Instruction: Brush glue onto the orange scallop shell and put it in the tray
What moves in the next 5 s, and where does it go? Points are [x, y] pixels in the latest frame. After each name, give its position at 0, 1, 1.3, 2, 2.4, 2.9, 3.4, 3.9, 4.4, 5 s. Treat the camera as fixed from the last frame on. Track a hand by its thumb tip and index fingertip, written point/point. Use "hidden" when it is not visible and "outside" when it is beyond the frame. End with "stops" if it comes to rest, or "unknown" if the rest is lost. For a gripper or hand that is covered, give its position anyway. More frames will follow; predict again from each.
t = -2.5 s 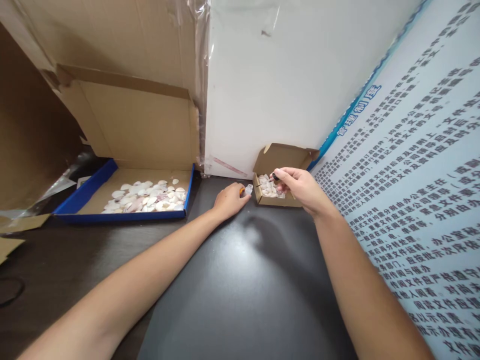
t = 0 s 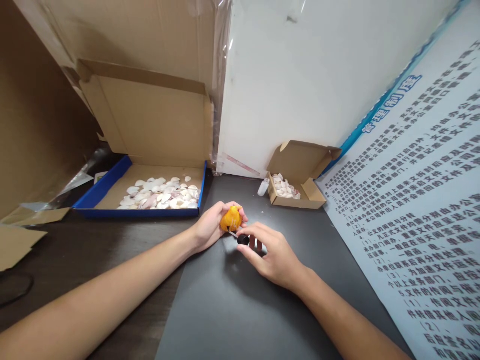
black-capped glue brush: [242, 239] [242, 249] [247, 236] [244, 244] [237, 254] [243, 249] [246, 241] [247, 240] [247, 240] [244, 250]
right hand: [240, 248]/[237, 240] [237, 259]/[237, 248] [242, 247]/[241, 235] [239, 256]/[239, 243] [232, 267]/[232, 253] [238, 259]/[238, 249] [241, 252]/[240, 241] [243, 251]/[240, 238] [242, 249]/[240, 238] [239, 258]/[240, 251]

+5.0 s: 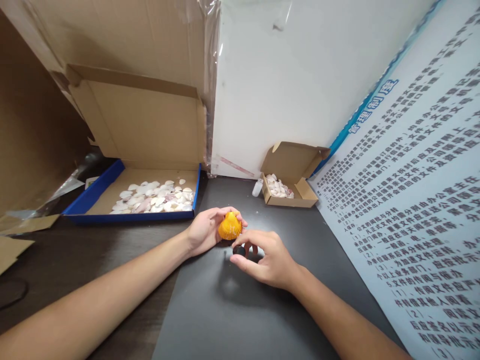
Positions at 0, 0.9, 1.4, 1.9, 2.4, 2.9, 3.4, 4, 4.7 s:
black-capped glue brush: [239, 250] [241, 247] [241, 245] [242, 245] [240, 241] [244, 238] stops
right hand: [233, 258]/[235, 250] [235, 255]/[236, 247] [236, 254]/[235, 246] [236, 253]/[236, 247] [236, 249]/[235, 243] [239, 245]/[236, 243] [244, 241]/[237, 239] [244, 245]/[238, 252] [244, 240]/[239, 248]

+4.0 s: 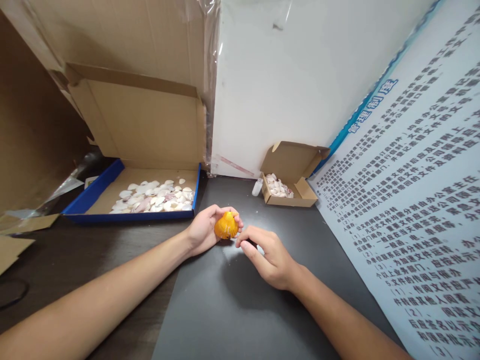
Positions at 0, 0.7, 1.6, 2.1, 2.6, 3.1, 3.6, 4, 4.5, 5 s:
right hand: [244, 244]/[238, 251] [244, 239]/[239, 247] [246, 238]/[242, 251] [248, 236]/[241, 245] [247, 235]/[241, 242] [245, 236]/[243, 247] [243, 238]/[241, 249] [246, 233]/[243, 244] [245, 235]/[244, 248] [243, 238]/[242, 252]

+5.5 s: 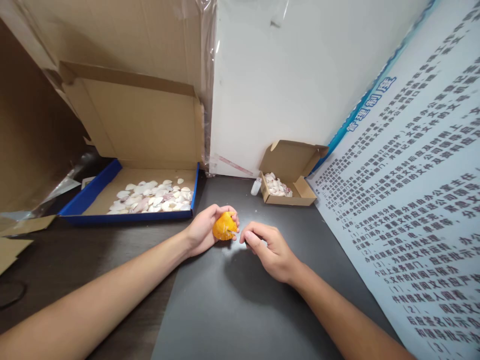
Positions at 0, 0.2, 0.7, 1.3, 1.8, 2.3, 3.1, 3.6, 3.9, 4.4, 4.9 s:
black-capped glue brush: [247, 236] [249, 236] [250, 236] [248, 236] [250, 236] [252, 235] [243, 237] [239, 244] [241, 238] [245, 231] [241, 239]
right hand: [245, 233]/[242, 248] [247, 228]/[242, 242] [248, 228]/[246, 245] [247, 229]/[244, 245] [249, 229]/[246, 245] [251, 227]/[247, 243] [239, 240]/[235, 247] [234, 243]/[232, 254] [238, 246]/[233, 244] [241, 239]/[233, 228] [236, 250]/[229, 240]

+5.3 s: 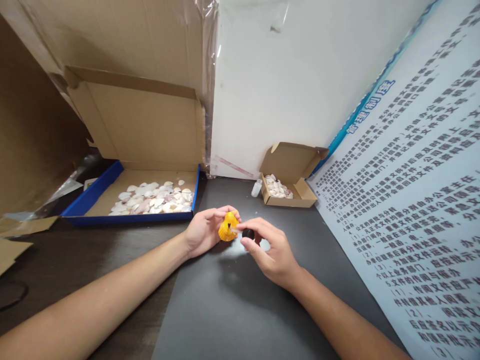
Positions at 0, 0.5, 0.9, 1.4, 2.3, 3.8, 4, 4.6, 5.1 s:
right hand: [242, 241]/[236, 232] [245, 235]/[239, 226] [246, 236]/[240, 226] [245, 237]/[238, 228] [242, 243]/[235, 243] [252, 231]/[248, 246] [249, 232]/[249, 249] stops

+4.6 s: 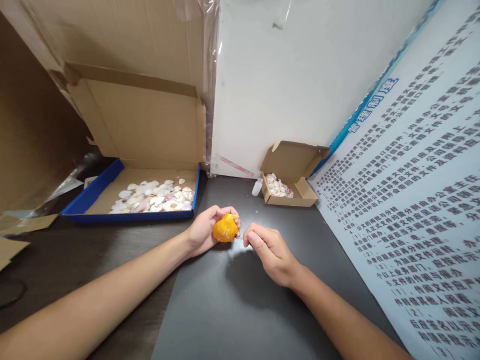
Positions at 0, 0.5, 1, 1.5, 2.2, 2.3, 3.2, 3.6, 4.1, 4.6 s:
black-capped glue brush: [250, 238] [251, 238] [249, 240] [248, 240] [253, 238] [252, 236] [250, 231] [246, 229] stops
right hand: [250, 232]/[248, 251] [250, 231]/[248, 249] [248, 235]/[249, 253] [246, 236]/[252, 255] [257, 250]/[248, 246] [256, 247]/[246, 244] [253, 235]/[242, 234] [247, 228]/[240, 230] [246, 229]/[236, 229] [245, 234]/[238, 229]

